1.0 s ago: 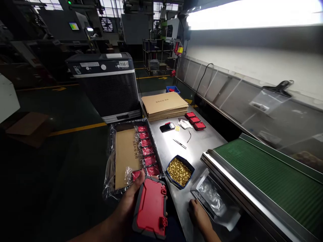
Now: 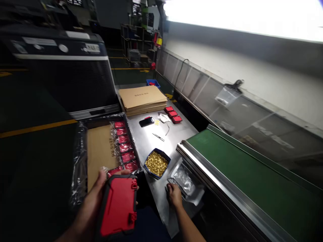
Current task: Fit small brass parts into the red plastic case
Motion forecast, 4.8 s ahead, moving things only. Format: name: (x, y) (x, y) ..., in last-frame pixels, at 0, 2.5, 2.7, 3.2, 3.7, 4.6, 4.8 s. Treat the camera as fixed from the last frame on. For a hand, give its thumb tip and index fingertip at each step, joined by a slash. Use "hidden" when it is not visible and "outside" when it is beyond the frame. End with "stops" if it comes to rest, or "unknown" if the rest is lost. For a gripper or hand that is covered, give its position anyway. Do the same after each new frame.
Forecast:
red and black plastic case: (119, 205) (127, 194) (132, 204) (139, 200) (141, 200) (130, 209) (127, 207)
small metal clippers: hidden hidden hidden hidden hidden (167, 201) (165, 191)
left hand: (112, 171)/(128, 173) (107, 212)/(113, 169) (105, 178)/(121, 172) (131, 241)/(149, 176) outside/(144, 173) (119, 239)/(141, 178) (103, 220)/(137, 173)
right hand: (169, 184)/(168, 185) (148, 194)/(137, 192) (145, 205)/(141, 187) (161, 190)/(160, 182) (156, 196)/(151, 189) (171, 181)/(159, 182) (170, 181)/(164, 177)

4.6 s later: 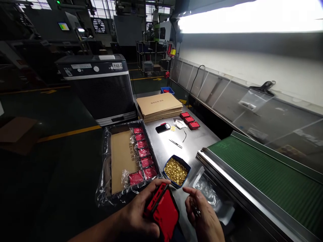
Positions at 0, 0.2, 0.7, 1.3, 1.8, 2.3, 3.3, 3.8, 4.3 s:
red and black plastic case: (163, 212) (160, 210) (157, 206) (149, 208) (153, 214) (150, 213) (152, 218) (154, 221) (163, 201)
small metal clippers: (195, 210) (192, 200) (178, 199) (190, 184) (200, 188) (157, 198) (157, 200) (158, 201) (180, 191)
left hand: (158, 239)/(169, 183) (142, 217)/(164, 178) (147, 200)/(157, 195) (149, 186)/(164, 198) (143, 176)/(163, 189) (144, 177)/(160, 183) (146, 176)/(163, 186) (146, 177)/(167, 191) (156, 196)/(158, 176)
right hand: (198, 190)/(184, 189) (197, 190)/(188, 184) (182, 197)/(179, 206) (192, 186)/(193, 189) (196, 186)/(201, 189) (157, 205)/(157, 203) (157, 207)/(158, 202) (165, 208)/(157, 196) (182, 198)/(176, 192)

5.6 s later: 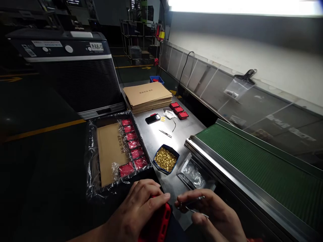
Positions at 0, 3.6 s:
red and black plastic case: (158, 223) (158, 198)
small metal clippers: (191, 205) (181, 169)
left hand: (163, 238)/(169, 198) (133, 213)/(144, 168)
right hand: (192, 210)/(188, 195) (191, 169)/(183, 164)

